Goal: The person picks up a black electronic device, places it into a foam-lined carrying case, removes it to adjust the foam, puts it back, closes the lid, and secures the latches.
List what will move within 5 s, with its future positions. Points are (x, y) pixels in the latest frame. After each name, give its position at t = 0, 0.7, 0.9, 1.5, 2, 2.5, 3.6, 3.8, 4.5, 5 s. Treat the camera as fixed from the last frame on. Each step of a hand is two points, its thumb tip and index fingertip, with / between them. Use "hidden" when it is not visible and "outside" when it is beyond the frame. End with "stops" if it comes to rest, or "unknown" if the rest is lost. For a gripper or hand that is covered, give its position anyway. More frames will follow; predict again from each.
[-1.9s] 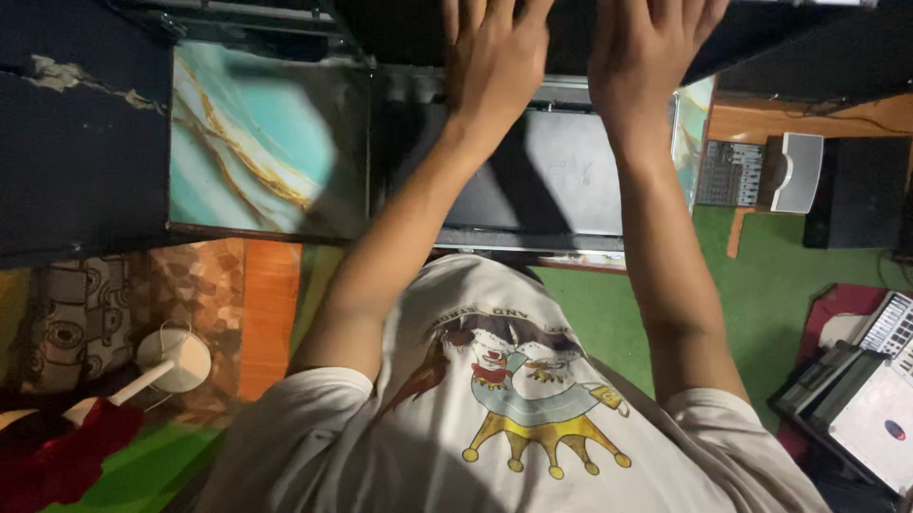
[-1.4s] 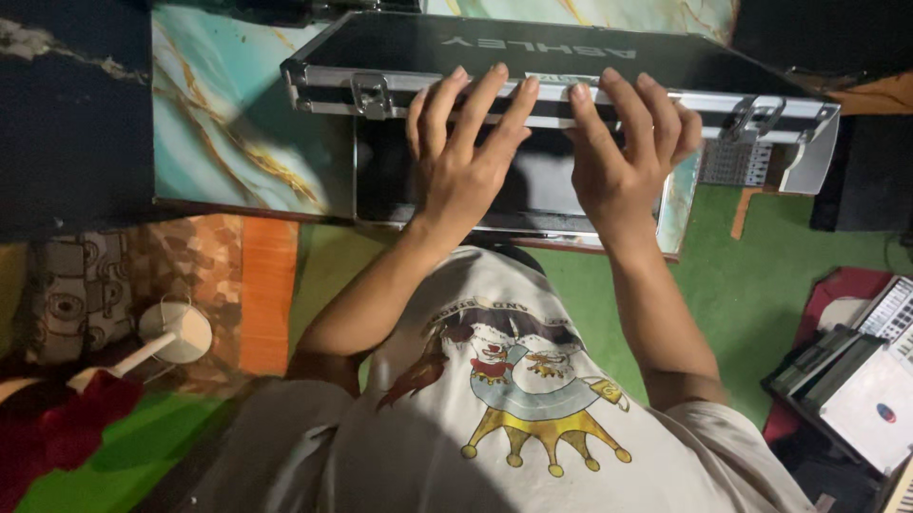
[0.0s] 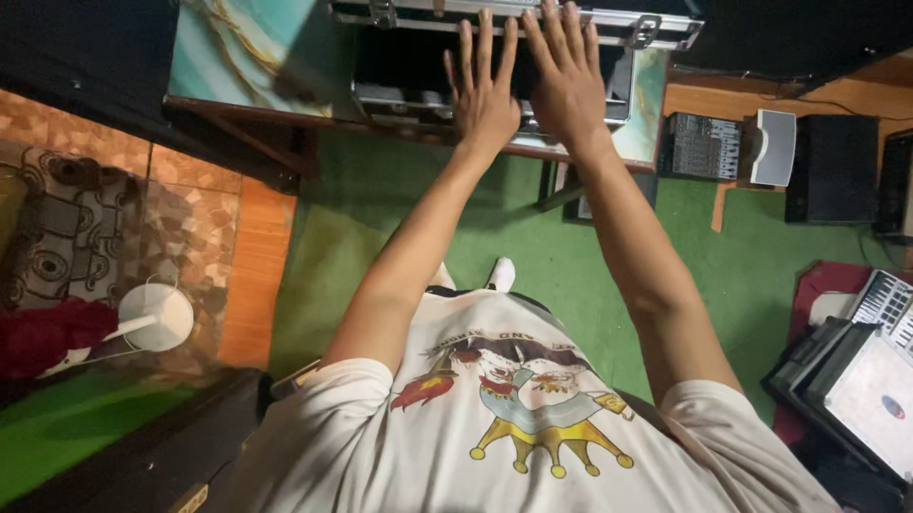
black Ashley carrying case with aluminium trim: (506, 43) (502, 21) (504, 17) outside outside (510, 2) (492, 4) (497, 6) outside outside
left hand: (502, 86)/(511, 23) (502, 96)/(507, 28) (505, 96)/(508, 30) (506, 101)/(506, 37) (507, 110)/(503, 48) (506, 115)/(500, 52) (521, 121)/(535, 61) (564, 118)/(580, 55) (589, 132)/(602, 79) (591, 162)/(601, 116)
right hand: (540, 79)/(532, 14) (525, 85)/(526, 22) (521, 86)/(527, 25) (509, 91)/(523, 30) (506, 99)/(521, 43) (508, 109)/(522, 52) (573, 118)/(601, 66) (588, 119)/(622, 64) (603, 125)/(615, 84) (609, 148)/(618, 102)

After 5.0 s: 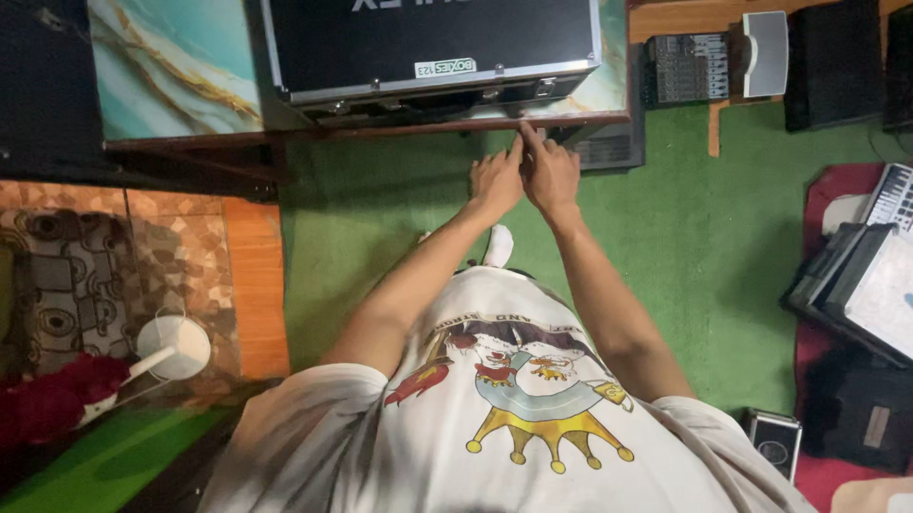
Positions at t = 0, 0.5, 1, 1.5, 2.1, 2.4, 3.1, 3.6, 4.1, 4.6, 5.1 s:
black Ashley carrying case with aluminium trim: (434, 31) (434, 31) (604, 71) (607, 68) (603, 61) (602, 64) (587, 43) (587, 43) (540, 75) (542, 86) (554, 92)
left hand: (518, 175)/(519, 133) (511, 186)/(490, 136) (501, 185)/(487, 131) (496, 195)/(490, 138) (498, 195)/(492, 139) (498, 194)/(489, 138) (509, 201)/(487, 156) (474, 128)/(460, 98) (362, 93)/(342, 96) (343, 84)/(348, 80) (359, 84)/(387, 84)
right hand: (527, 162)/(524, 121) (521, 171)/(503, 133) (516, 167)/(509, 121) (514, 181)/(506, 136) (513, 178)/(504, 131) (513, 179)/(504, 132) (518, 193)/(514, 168) (676, 83)/(683, 53) (689, 48)/(694, 22) (729, 53)/(681, 56) (711, 78)/(712, 36)

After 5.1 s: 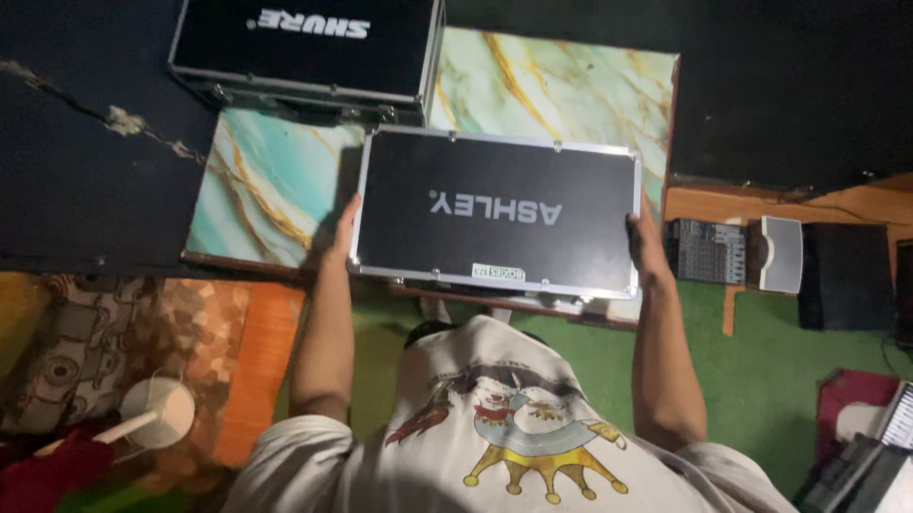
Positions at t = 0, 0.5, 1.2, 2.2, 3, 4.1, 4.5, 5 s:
black Ashley carrying case with aluminium trim: (498, 212) (479, 219) (473, 207) (443, 99) (385, 23) (387, 15) (390, 4) outside
left hand: (358, 192)/(382, 196) (339, 214)/(366, 217) (332, 211)/(341, 187) (281, 130)/(265, 74) (207, 48)/outside (218, 14)/outside (360, 58)/(333, 6) (356, 44)/(335, 17)
right hand: (630, 217)/(636, 188) (597, 205)/(606, 169) (586, 194)/(602, 151) (570, 102)/(596, 32) (524, 25)/outside outside (475, 53)/(481, 10) (462, 52)/(463, 9)

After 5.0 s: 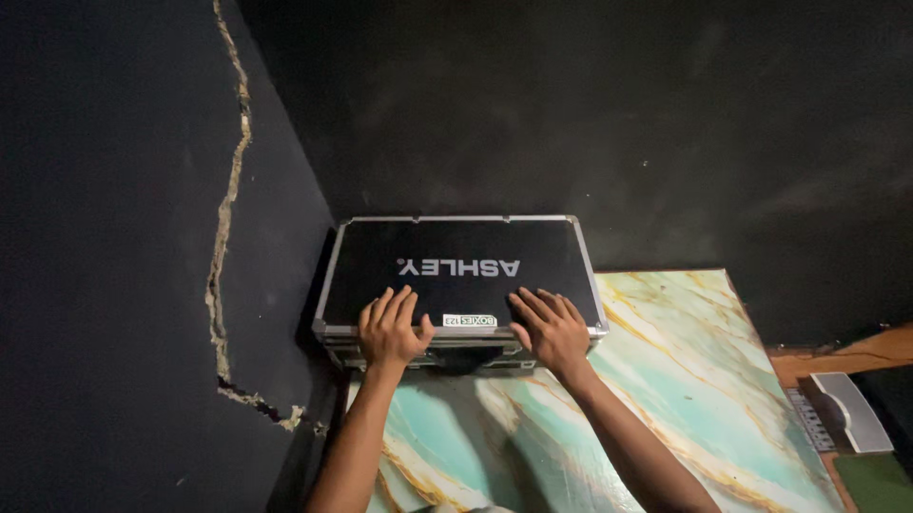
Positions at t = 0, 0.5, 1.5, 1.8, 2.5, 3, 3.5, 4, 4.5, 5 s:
black Ashley carrying case with aluminium trim: (458, 279) (458, 280) (516, 272) (516, 272) (521, 268) (511, 269) (509, 266) (509, 271) (504, 285) (500, 288)
left hand: (423, 312)/(411, 293) (425, 315)/(412, 297) (409, 341)/(388, 320) (456, 312)/(450, 280) (427, 310)/(435, 275) (430, 318)/(408, 280) (413, 305)/(404, 300) (416, 306)/(402, 294) (400, 310)/(402, 295) (408, 333)/(401, 300)
right hand: (511, 323)/(513, 293) (516, 322)/(514, 299) (570, 389)/(599, 349) (612, 360)/(665, 334) (597, 347)/(638, 314) (595, 356)/(628, 317) (595, 348)/(627, 314) (584, 358)/(609, 315) (585, 358)/(602, 322) (581, 357)/(598, 320)

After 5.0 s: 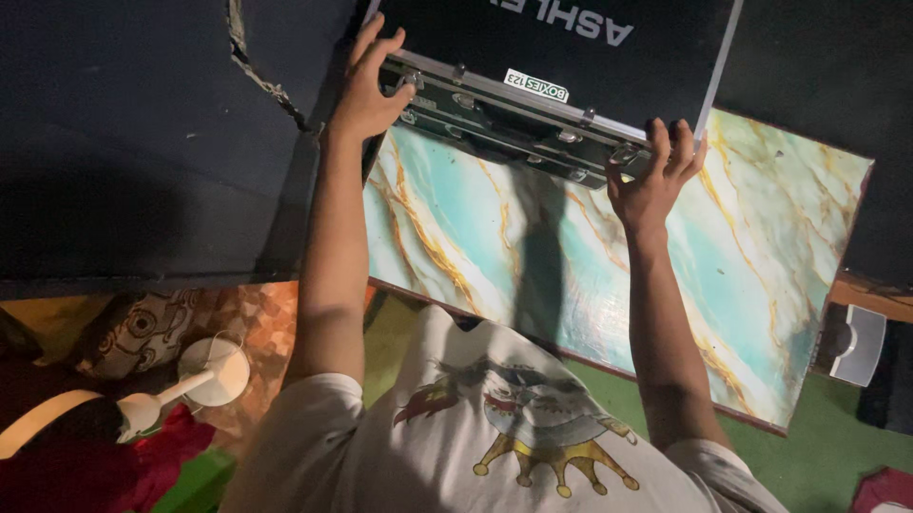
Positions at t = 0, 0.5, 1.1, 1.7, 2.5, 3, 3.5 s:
black Ashley carrying case with aluminium trim: (545, 46) (553, 32) (568, 30) (567, 11) outside outside outside
left hand: (407, 87)/(402, 35) (420, 76)/(403, 19) (441, 78)/(424, 20) (436, 70)/(425, 8) (440, 61)/(425, 2) (438, 53)/outside (498, 83)/(493, 11)
right hand: (612, 162)/(657, 123) (610, 159)/(658, 123) (624, 177)/(672, 144) (624, 148)/(674, 117) (629, 137)/(685, 102) (638, 124)/(677, 86) (633, 113)/(680, 65)

